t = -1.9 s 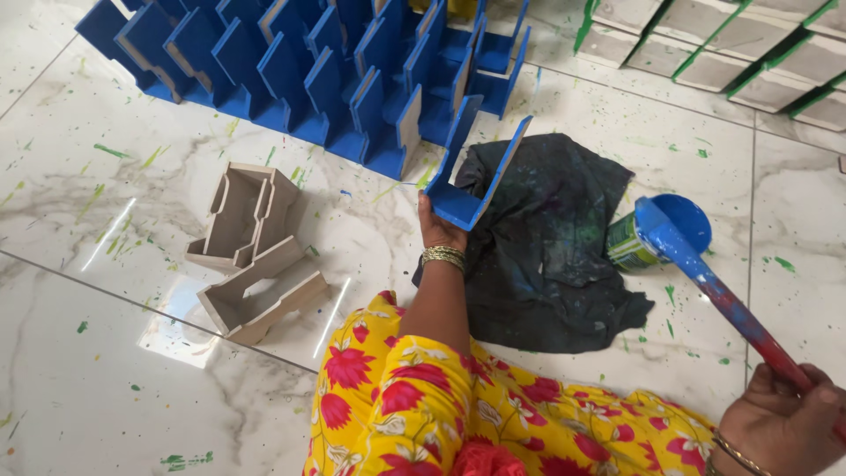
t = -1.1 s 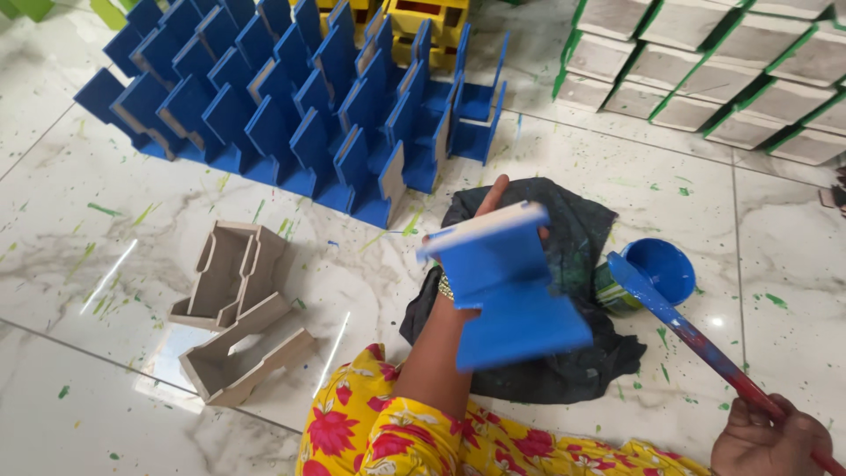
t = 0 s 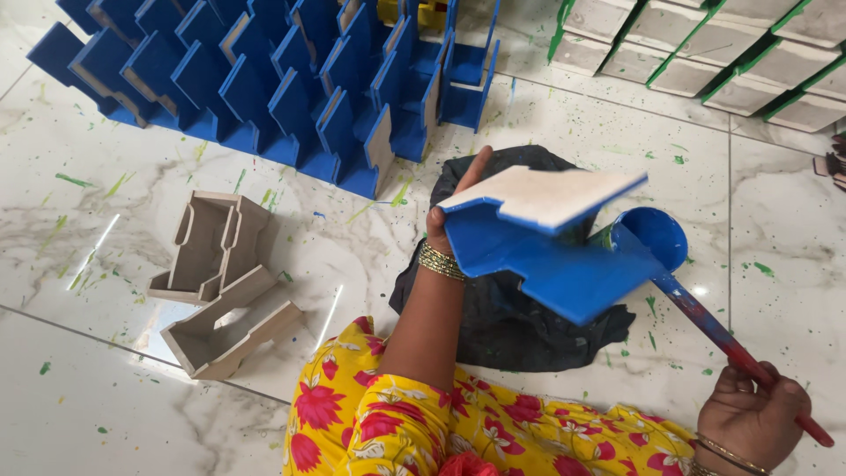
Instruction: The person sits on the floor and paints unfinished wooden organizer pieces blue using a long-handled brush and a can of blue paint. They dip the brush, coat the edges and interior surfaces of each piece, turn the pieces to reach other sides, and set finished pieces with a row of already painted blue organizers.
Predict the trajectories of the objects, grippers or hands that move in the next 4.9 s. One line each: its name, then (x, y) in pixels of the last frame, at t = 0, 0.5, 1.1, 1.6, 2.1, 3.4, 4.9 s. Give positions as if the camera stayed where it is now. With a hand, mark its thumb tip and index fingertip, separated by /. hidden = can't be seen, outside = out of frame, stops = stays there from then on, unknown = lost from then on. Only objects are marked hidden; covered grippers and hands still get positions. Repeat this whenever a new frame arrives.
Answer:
long red-handled paintbrush: (709, 325) (695, 356) (678, 372) (659, 370) (648, 349) (645, 354) (636, 362)
blue-painted U-shaped wooden organizer: (535, 238) (523, 171) (574, 188) (562, 181) (559, 175) (559, 174) (547, 166)
left hand: (434, 211)/(489, 150) (443, 191)/(475, 153) (484, 212)/(501, 155) (480, 207)/(487, 153) (482, 206)/(480, 151) (482, 206)/(474, 150) (477, 200)/(462, 151)
right hand: (782, 390)/(775, 384) (804, 429)/(796, 425) outside outside (688, 462)/outside (691, 461)/outside outside

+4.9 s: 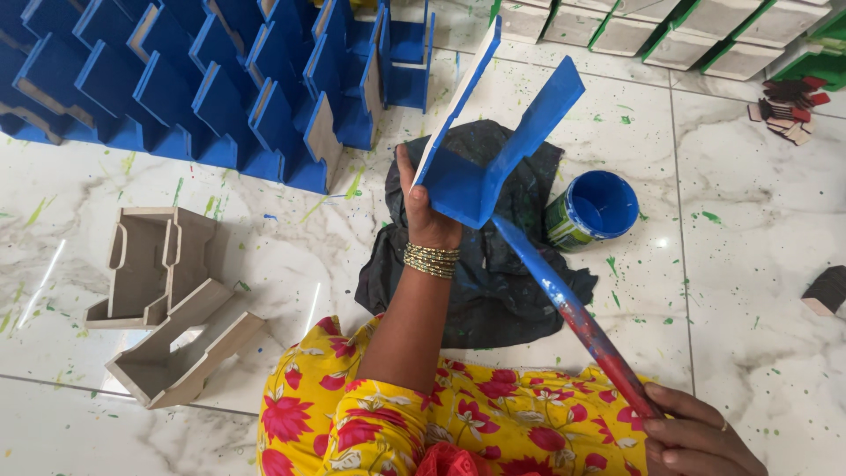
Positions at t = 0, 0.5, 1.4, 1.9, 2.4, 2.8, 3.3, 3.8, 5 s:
long red-handled paintbrush: (584, 328) (570, 329) (576, 310) (579, 308) (581, 309) (581, 311) (611, 317) (619, 314) (643, 299)
blue-painted U-shaped wooden organizer: (485, 148) (471, 139) (383, 152) (363, 180) (363, 180) (383, 170) (426, 215) (410, 197) (372, 169)
left hand: (419, 190)/(403, 141) (413, 188)/(397, 146) (329, 192)/(338, 169) (313, 204)/(330, 187) (313, 203)/(331, 186) (321, 199)/(355, 166) (344, 194)/(407, 134) (334, 200)/(388, 146) (323, 203)/(352, 175)
right hand: (645, 430)/(672, 439) (619, 434)/(645, 441) (643, 400)/(664, 398) (643, 387)/(659, 382) (649, 394)/(659, 386) (661, 393)/(661, 383) (705, 380)/(702, 371) (710, 362)/(715, 355) (722, 355)/(735, 348)

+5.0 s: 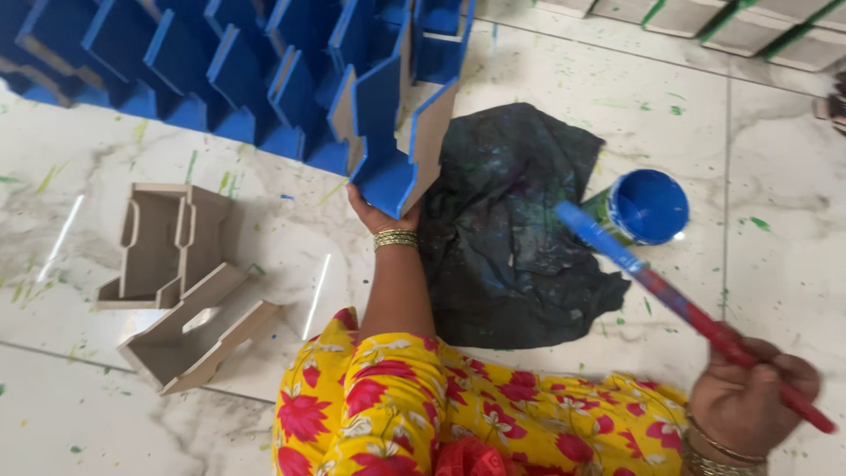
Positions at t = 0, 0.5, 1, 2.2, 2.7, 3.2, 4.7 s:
long red-handled paintbrush: (681, 304) (705, 229) (710, 233) (719, 251) (710, 255) stops
blue-painted U-shaped wooden organizer: (394, 145) (421, 135) (409, 155) (393, 129) (376, 152) stops
left hand: (341, 181)/(372, 151) (344, 177)/(384, 142) (329, 191)/(378, 154) (344, 168)/(365, 157) (333, 179)/(338, 179) (335, 182)/(342, 178) (403, 183)/(333, 178)
right hand: (766, 372)/(781, 366) (726, 221)/(743, 222) (750, 216)/(757, 224) (747, 262)/(750, 262) (737, 268)/(740, 267) (728, 266)/(730, 266) (725, 270)/(726, 269)

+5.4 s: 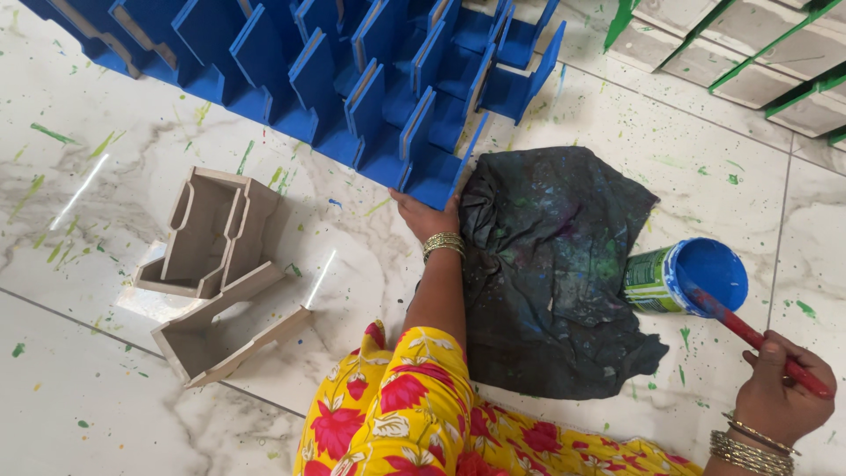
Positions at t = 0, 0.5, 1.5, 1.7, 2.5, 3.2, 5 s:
long red-handled paintbrush: (751, 336) (750, 336) (749, 335) (756, 339) (731, 321) (761, 334) hidden
unpainted U-shaped wooden organizer: (225, 327) (225, 327) (225, 327) (225, 327) (225, 327) (225, 327) (240, 306)
dark paint-stained cloth: (553, 272) (553, 272) (553, 272) (552, 274) (548, 267) (557, 284) (630, 347)
can of blue paint: (687, 279) (687, 279) (687, 279) (687, 279) (693, 282) (698, 309) (755, 353)
left hand: (458, 193)/(383, 187) (459, 191)/(385, 184) (500, 227)/(446, 204) (557, 268)/(513, 224) (566, 323)/(559, 267) (577, 361)/(581, 302) (266, 346)/(230, 307)
right hand: (771, 348)/(772, 347) (770, 347)/(772, 346) (765, 344)/(766, 345) (768, 344)/(772, 341) (697, 308)/(733, 300) (725, 331)/(752, 315) unknown

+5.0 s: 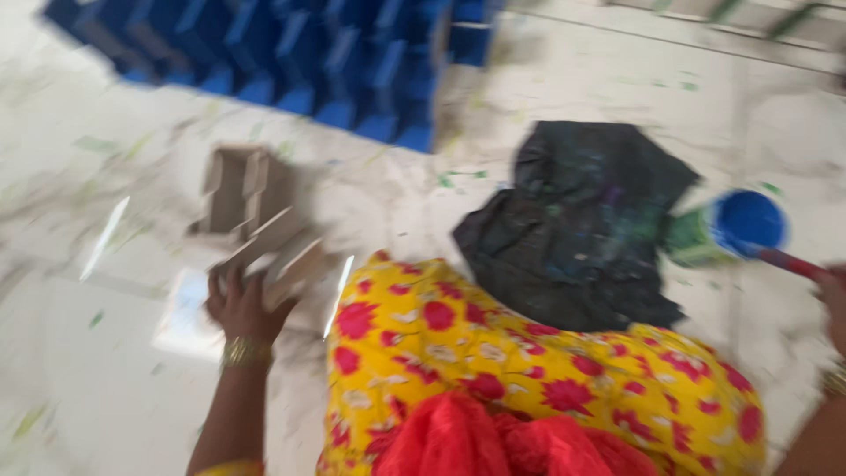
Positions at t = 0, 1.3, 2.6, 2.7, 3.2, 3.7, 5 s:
long red-handled paintbrush: hidden outside outside outside (833, 218) (744, 238) (698, 243)
unpainted U-shaped wooden organizer: (268, 264) (244, 285) (533, 199) (531, 201) (539, 187) (526, 188) (529, 188)
left hand: (296, 301)/(260, 268) (218, 299)/(228, 287) (494, 211)/(501, 201) (491, 208)/(498, 200) (498, 205)/(491, 164) (478, 191)/(479, 175) (472, 194)/(478, 188)

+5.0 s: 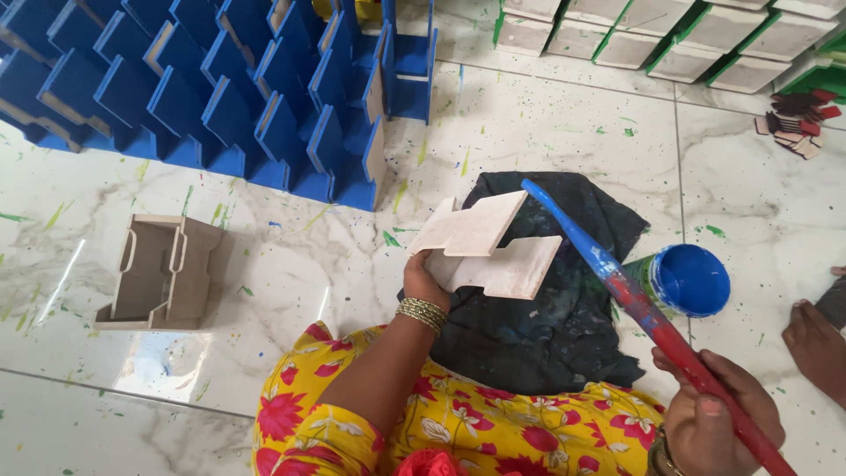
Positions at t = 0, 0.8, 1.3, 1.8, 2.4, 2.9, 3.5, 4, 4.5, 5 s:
long red-handled paintbrush: (641, 311) (652, 330) (653, 332) (658, 329) (654, 338) (655, 337) (643, 348) (647, 357) (644, 349) (647, 346)
left hand: (426, 250)/(433, 243) (430, 260)/(426, 248) (437, 270)/(427, 254) (435, 273)/(427, 256) (439, 273)/(427, 255) (436, 272)/(427, 256) (439, 269)/(423, 251) (434, 266)/(423, 250) (426, 255)/(422, 246) (437, 266)/(424, 251)
right hand: (713, 396)/(704, 369) (727, 412)/(719, 392) (733, 413)/(722, 394) (734, 415)/(727, 393) (735, 422)/(728, 401) (729, 415)/(723, 393) (738, 430)/(732, 405) (727, 437)/(723, 399) (727, 434)/(726, 399) (729, 425)/(730, 409)

